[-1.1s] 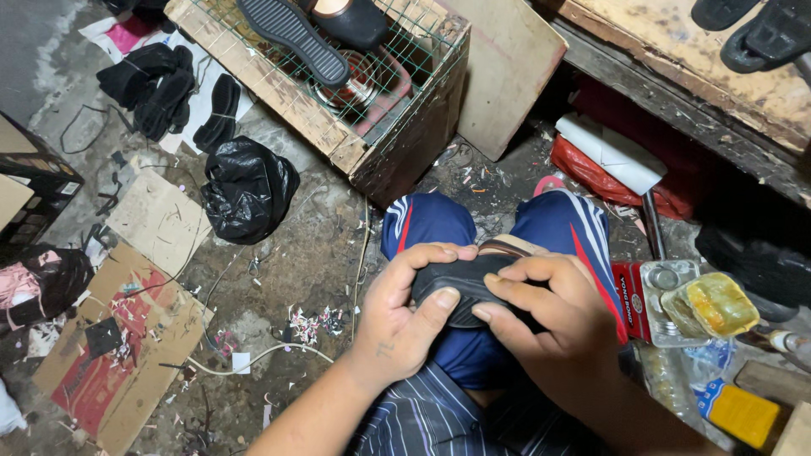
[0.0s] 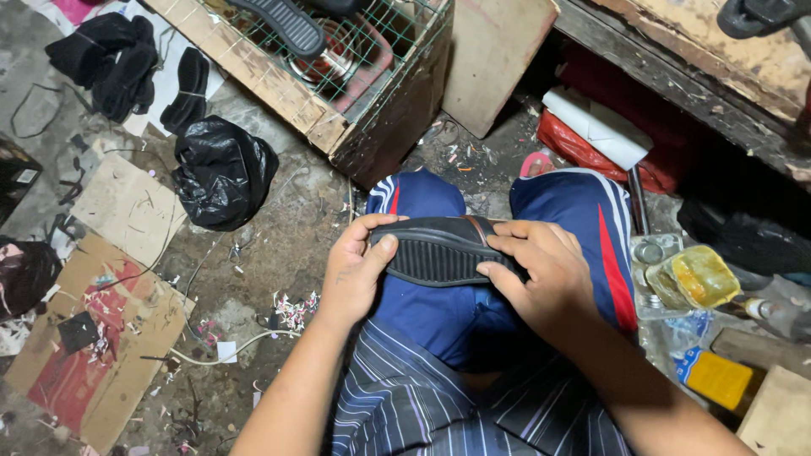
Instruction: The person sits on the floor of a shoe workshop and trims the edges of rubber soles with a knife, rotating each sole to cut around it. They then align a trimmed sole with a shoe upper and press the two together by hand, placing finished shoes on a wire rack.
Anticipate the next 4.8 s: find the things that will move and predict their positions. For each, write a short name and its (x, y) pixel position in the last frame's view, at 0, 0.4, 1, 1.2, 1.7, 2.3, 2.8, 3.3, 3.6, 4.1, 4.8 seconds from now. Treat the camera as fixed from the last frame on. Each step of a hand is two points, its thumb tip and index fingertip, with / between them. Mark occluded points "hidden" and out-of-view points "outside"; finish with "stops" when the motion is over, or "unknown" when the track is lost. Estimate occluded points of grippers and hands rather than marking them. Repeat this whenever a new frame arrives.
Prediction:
black shoe with ribbed rubber sole: (461, 251) (461, 252) (461, 254) (464, 255) (476, 257) (474, 263) (475, 263) (462, 264) (458, 262) (500, 222) (506, 276)
left hand: (393, 239)/(398, 221) (420, 259)/(433, 231) (452, 259)/(439, 243) (452, 260)/(437, 245) (430, 264)/(418, 224) (423, 261)/(422, 235) (420, 267)/(433, 232) (437, 268)/(434, 238) (435, 262)/(425, 227) (494, 293)/(466, 177) (463, 315)/(475, 240)
right hand: (486, 271)/(495, 243) (478, 272)/(486, 246) (473, 262)/(484, 250) (469, 258)/(492, 239) (463, 272)/(470, 243) (438, 265)/(446, 247) (459, 277)/(471, 258) (460, 271)/(470, 238) (457, 276)/(456, 224) (528, 230)/(515, 204) (546, 296)/(553, 243)

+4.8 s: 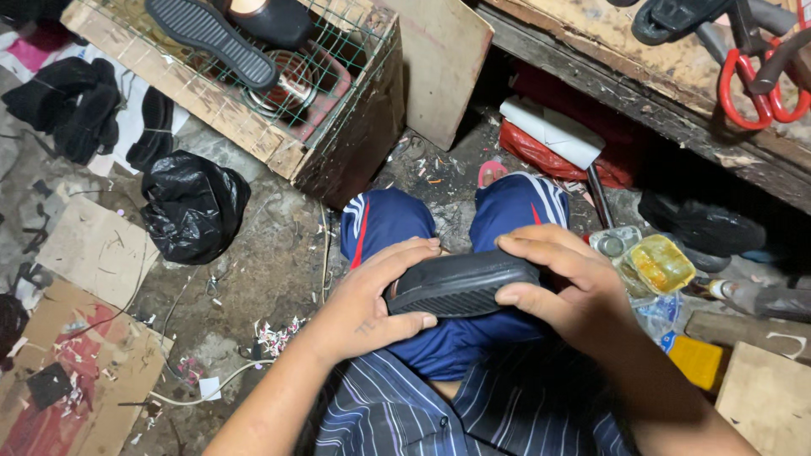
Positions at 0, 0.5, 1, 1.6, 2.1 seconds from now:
black shoe with ribbed rubber sole: (466, 282) (463, 266) (458, 268) (461, 274) (454, 285)
left hand: (429, 324)/(433, 251) (459, 301)/(462, 243) (466, 289)/(464, 248) (497, 300)/(484, 249) (498, 305)/(488, 252)
right hand: (506, 297)/(507, 246) (488, 280)/(491, 246) (482, 276)/(496, 249) (510, 285)/(515, 259) (499, 291)/(513, 266)

